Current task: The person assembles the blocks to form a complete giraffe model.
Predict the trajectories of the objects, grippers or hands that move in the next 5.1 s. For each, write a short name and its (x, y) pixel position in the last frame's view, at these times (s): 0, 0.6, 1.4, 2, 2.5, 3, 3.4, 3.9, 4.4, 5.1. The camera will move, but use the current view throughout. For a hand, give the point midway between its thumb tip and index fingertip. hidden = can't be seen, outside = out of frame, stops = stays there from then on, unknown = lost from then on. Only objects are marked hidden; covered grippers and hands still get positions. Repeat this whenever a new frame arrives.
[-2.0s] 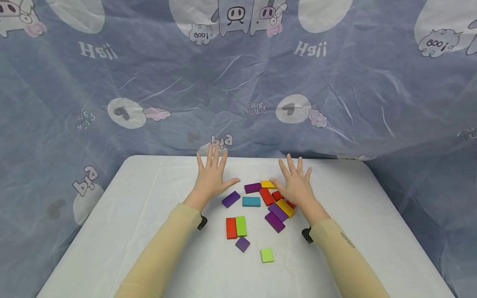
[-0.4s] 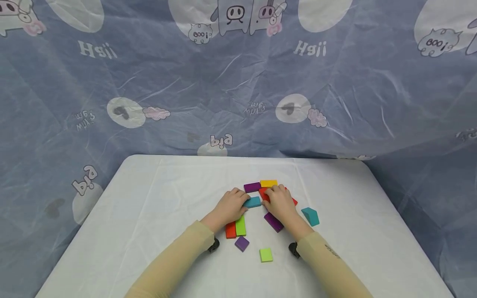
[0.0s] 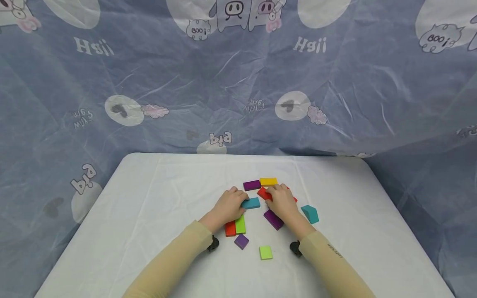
teal rectangular block: (251, 204) (248, 212) (247, 215) stops
red rectangular block: (265, 195) (268, 205) (265, 213) (265, 217) stops
dark purple rectangular block: (274, 219) (274, 219) (274, 219) (274, 219) (274, 219) (274, 219) (268, 228) stops
left hand: (252, 205) (251, 214) (250, 217) stops
right hand: (271, 196) (273, 206) (269, 214) (268, 218) (268, 219) (277, 225) (281, 235) (277, 231) (274, 228) (271, 224)

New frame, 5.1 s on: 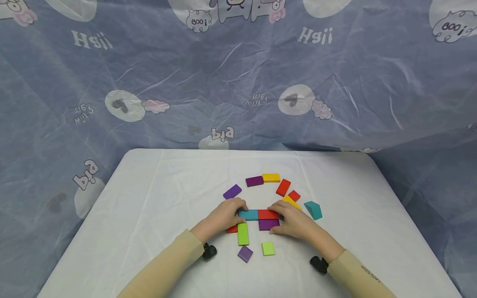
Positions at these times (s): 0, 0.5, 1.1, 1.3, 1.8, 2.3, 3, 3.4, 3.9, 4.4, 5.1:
lime green rectangular block: (243, 234) (243, 234) (243, 237) (242, 237) (245, 230) (250, 226) stops
red rectangular block: (232, 229) (232, 229) (232, 229) (232, 229) hidden hidden hidden hidden hidden (230, 218) (231, 236)
left hand: (252, 217) (253, 217) (249, 231) (249, 235) (249, 233) (254, 230) (254, 221) (255, 221) (255, 220) (238, 219) (236, 238)

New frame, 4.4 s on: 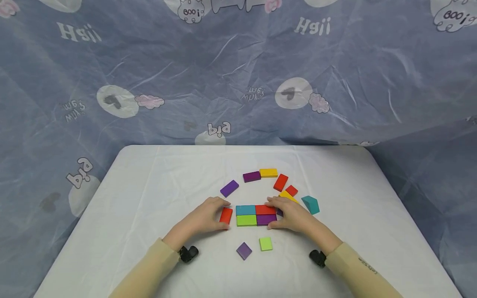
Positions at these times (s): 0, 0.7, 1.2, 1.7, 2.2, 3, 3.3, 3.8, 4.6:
red rectangular block: (226, 216) (227, 234) (230, 238) (231, 237) (231, 240) (241, 238) stops
left hand: (235, 216) (234, 235) (237, 240) (238, 239) (237, 242) (246, 242) (246, 240) (249, 213) unknown

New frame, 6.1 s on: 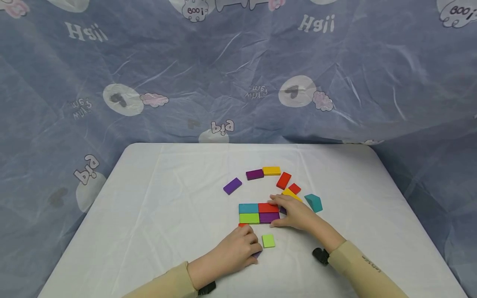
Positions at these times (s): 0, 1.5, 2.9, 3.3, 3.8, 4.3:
small purple square block: (256, 252) (244, 252) stops
violet rectangular block: (283, 210) (283, 210) (283, 210) (283, 210) (287, 209) (295, 219)
left hand: (266, 257) (252, 256) (249, 233) stops

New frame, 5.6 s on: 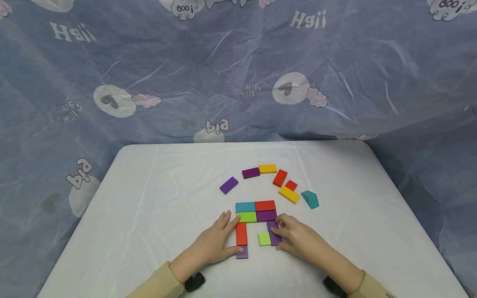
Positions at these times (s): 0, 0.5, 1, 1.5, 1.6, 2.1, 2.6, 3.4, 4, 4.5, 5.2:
small lime green square block: (265, 238) (265, 238) (265, 238) (265, 238) (265, 238) (265, 238) (263, 247) (278, 255) (279, 249) stops
right hand: (279, 241) (279, 239) (278, 239) (279, 238) (279, 238) (268, 241) (265, 252) (282, 260) (282, 255) (281, 252) (280, 223)

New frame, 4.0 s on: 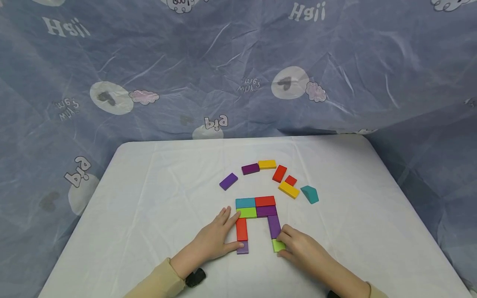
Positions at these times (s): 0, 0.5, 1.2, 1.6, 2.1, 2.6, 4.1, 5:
yellow rectangular block: (289, 190) (289, 190) (289, 190) (289, 190) (289, 190) (288, 192) (280, 198) (280, 198)
right hand: (282, 250) (281, 248) (280, 219) (271, 212) (282, 200) (294, 192) (283, 200) (290, 183)

